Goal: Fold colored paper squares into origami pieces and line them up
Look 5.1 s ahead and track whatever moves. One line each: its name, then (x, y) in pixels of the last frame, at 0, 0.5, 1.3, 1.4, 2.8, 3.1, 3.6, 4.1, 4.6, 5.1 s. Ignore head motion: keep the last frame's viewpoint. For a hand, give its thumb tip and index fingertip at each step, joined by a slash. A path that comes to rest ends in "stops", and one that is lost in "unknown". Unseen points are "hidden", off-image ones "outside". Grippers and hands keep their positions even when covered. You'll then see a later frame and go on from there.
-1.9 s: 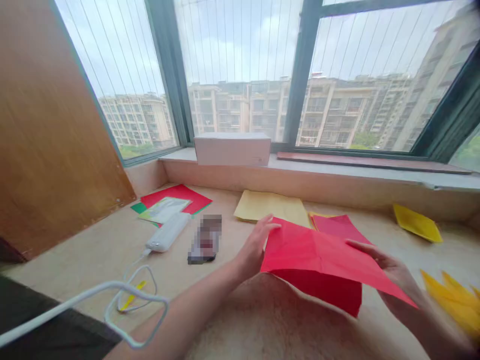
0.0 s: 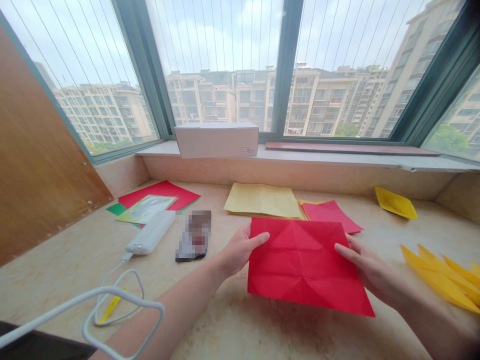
creased red origami paper: (302, 263) (305, 243) (300, 251) (301, 250) (282, 220) (267, 209) (281, 216) (281, 245) (285, 272) (269, 273)
left hand: (273, 235)/(277, 226) (276, 240)/(279, 227) (276, 241)/(284, 227) (276, 239)/(285, 226) (277, 243)/(282, 232) (274, 237)/(275, 223) (271, 229)/(270, 221) (266, 222)/(270, 212) (282, 242)/(290, 235) (273, 229)/(280, 237)
right hand: (334, 242)/(319, 231) (333, 241)/(324, 227) (332, 244)/(322, 232) (336, 240)/(324, 230) (311, 246)/(302, 244) (300, 223)/(296, 210) (296, 235)/(311, 206) (327, 220)/(299, 228) (300, 245)/(290, 230) (300, 258)/(275, 246)

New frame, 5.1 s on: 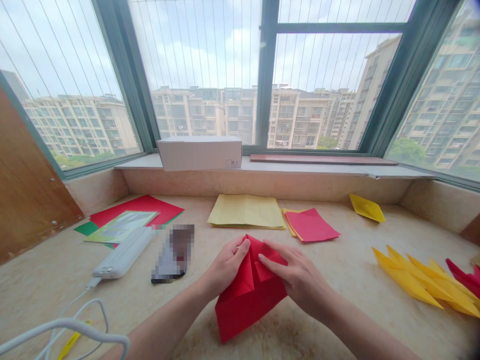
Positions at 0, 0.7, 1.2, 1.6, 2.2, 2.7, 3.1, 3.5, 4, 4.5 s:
creased red origami paper: (250, 287) (258, 284) (253, 277) (258, 248) (266, 244) (268, 239) (265, 239) (260, 233) (257, 232) (253, 235)
left hand: (253, 241)/(261, 248) (261, 255)/(260, 263) (253, 244)/(252, 253) (240, 231)/(239, 228) (247, 237)/(240, 239) (268, 263)/(268, 254) (260, 249)/(263, 246) stops
right hand: (281, 269)/(257, 258) (273, 257)/(275, 273) (276, 255)/(289, 273) (288, 237)/(287, 218) (273, 262)/(283, 219) (286, 243)/(288, 216) (284, 245)/(282, 223) (283, 250)/(277, 230) (282, 258)/(270, 234) (277, 267)/(256, 253)

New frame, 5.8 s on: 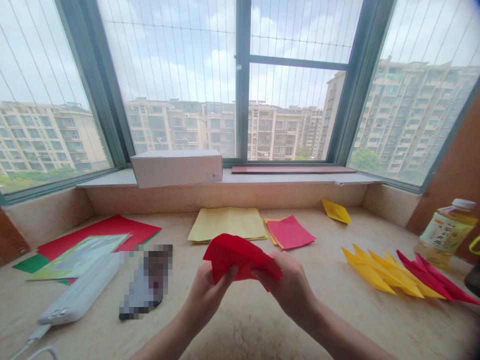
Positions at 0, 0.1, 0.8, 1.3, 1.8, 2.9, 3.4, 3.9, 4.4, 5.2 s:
creased red origami paper: (240, 256) (247, 244) (231, 255) (236, 266) (234, 262) (234, 261) (233, 258) (238, 243) (235, 262) (250, 293)
left hand: (237, 265)/(243, 261) (233, 258)/(232, 244) (248, 275)/(250, 263) (249, 281)/(253, 281) (244, 270)/(250, 261) (236, 260)/(241, 270) (238, 263)/(245, 282) (238, 260)/(240, 251) (239, 268)/(245, 252) (250, 301)/(262, 267)
right hand: (256, 267)/(262, 270) (264, 258)/(269, 264) (252, 278)/(253, 279) (250, 280)/(252, 286) (255, 273)/(251, 260) (251, 276)/(245, 287) (252, 270)/(249, 291) (257, 266)/(250, 270) (258, 281)/(244, 282) (254, 287)/(244, 263)

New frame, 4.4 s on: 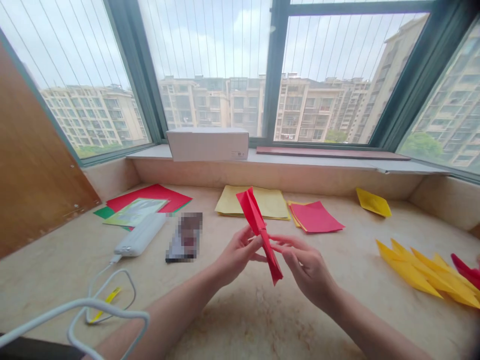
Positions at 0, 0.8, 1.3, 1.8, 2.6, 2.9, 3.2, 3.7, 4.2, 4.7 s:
creased red origami paper: (259, 232) (273, 260) (272, 238) (278, 236) (270, 247) (259, 233) (260, 233) (269, 218) (265, 241) (268, 242)
left hand: (265, 237)/(269, 226) (275, 267)/(285, 241) (256, 229)/(263, 237) (264, 234)/(263, 235) (278, 254)/(285, 246) (258, 227)/(262, 228) (266, 238)/(266, 232) (251, 220)/(233, 204) (268, 254)/(273, 230) (269, 258)/(275, 229)
right hand: (282, 252)/(267, 251) (279, 256)/(268, 235) (293, 241)/(281, 225) (295, 230)/(290, 233) (277, 242)/(278, 235) (278, 243)/(274, 246) (278, 242)/(277, 249) (293, 225)/(290, 217) (282, 246)/(273, 229) (289, 251)/(277, 226)

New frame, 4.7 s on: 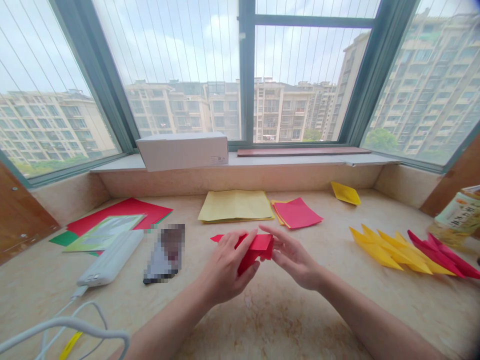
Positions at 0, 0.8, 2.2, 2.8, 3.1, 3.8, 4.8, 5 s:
creased red origami paper: (251, 247) (246, 248) (253, 228) (261, 213) (259, 211) (257, 215) (253, 217) (251, 216)
left hand: (254, 263)/(258, 233) (253, 261)/(259, 232) (259, 259)/(267, 249) (238, 234)/(245, 233) (234, 231)/(241, 228) (233, 229)/(237, 232) (234, 227)/(236, 235) (232, 225)/(235, 228)
right hand: (271, 253)/(259, 229) (263, 249)/(259, 239) (267, 255)/(266, 251) (282, 235)/(275, 223) (289, 216)/(295, 200) (288, 215)/(289, 204) (285, 220)/(284, 216) (286, 220)/(283, 219)

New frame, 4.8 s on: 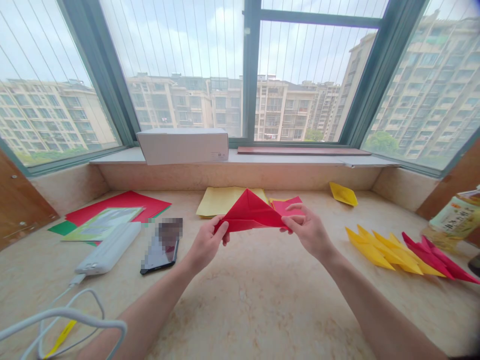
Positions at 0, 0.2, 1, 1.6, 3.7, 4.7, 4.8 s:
left hand: (231, 222)/(233, 230) (230, 220)/(232, 224) (228, 219)/(230, 216) (225, 219)/(229, 215) (229, 224)/(232, 223) (237, 243)/(244, 220) (236, 242)/(245, 222)

